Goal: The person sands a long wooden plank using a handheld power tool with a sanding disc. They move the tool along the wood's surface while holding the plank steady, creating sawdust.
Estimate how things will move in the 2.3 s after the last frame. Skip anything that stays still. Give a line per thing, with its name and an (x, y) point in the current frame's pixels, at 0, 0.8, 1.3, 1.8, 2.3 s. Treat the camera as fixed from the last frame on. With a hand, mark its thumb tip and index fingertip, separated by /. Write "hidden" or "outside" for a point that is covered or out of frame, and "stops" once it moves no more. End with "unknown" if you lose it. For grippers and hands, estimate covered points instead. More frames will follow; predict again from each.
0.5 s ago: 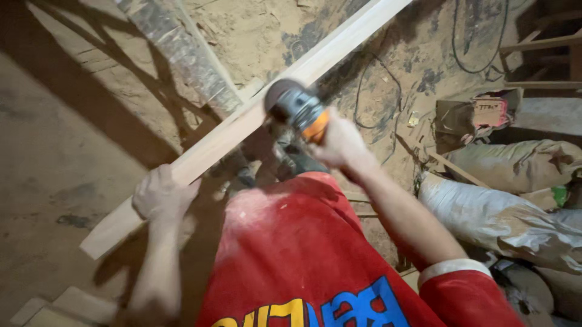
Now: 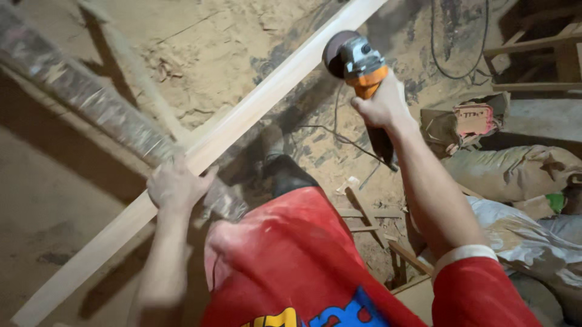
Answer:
orange and black angle grinder with sanding disc: (364, 73) (369, 30) (271, 109) (321, 87) outside
long pale wooden plank: (238, 123) (246, 119) (235, 135) (240, 134) (256, 117)
left hand: (210, 172)/(177, 158) (206, 180)/(181, 175) (208, 182)/(175, 169) (213, 181)/(182, 171) (212, 179)/(189, 178)
right hand: (356, 96)/(372, 72) (359, 58)/(379, 30) (279, 138)/(294, 107) (324, 122)/(341, 93) (419, 26)/outside

